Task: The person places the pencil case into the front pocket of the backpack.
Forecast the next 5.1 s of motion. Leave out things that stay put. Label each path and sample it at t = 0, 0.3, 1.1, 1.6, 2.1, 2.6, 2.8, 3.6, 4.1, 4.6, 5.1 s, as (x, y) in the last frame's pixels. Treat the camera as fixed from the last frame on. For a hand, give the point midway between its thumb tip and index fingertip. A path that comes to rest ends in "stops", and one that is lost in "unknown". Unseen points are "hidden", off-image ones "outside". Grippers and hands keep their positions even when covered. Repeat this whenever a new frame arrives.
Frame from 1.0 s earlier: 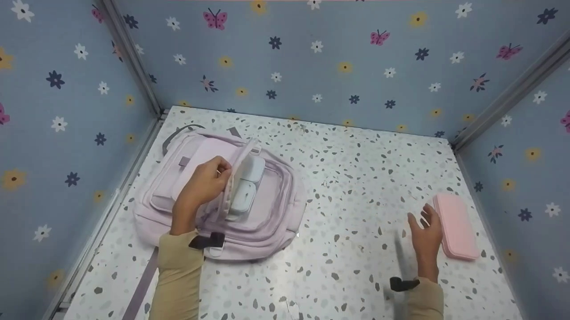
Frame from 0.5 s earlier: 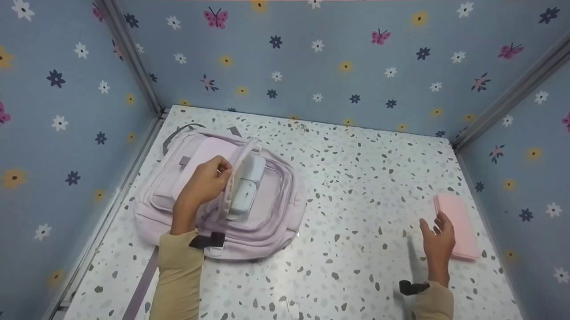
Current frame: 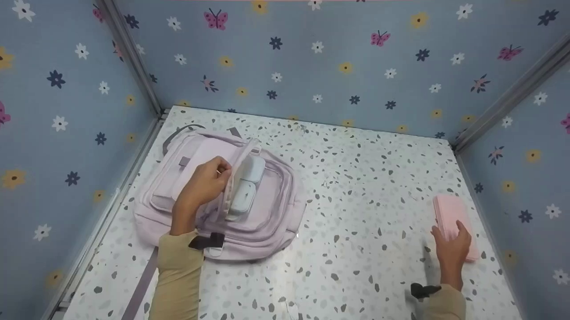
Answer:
pink pencil case: (455, 226) (455, 226) (455, 226) (456, 226) (456, 226) (455, 218) (452, 212) (431, 195) (412, 186) (381, 183) (353, 183)
right hand: (440, 219) (449, 223) (453, 235) (456, 240) (456, 240) (457, 233) (455, 227) (437, 210) (418, 203) (391, 197) (365, 196)

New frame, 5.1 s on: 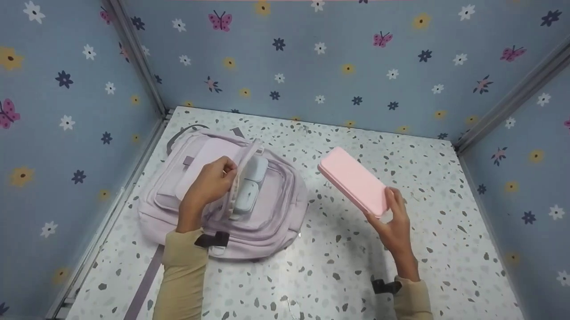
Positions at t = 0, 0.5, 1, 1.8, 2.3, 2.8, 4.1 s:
pink pencil case: (355, 182) (328, 187) (297, 193) (277, 187) (272, 184) (270, 183) hidden
left hand: (230, 167) (230, 167) (233, 168) (240, 169) (250, 171) (248, 170) (264, 176)
right hand: (367, 196) (341, 198) (314, 201) (293, 191) (272, 182) (269, 180) (281, 190)

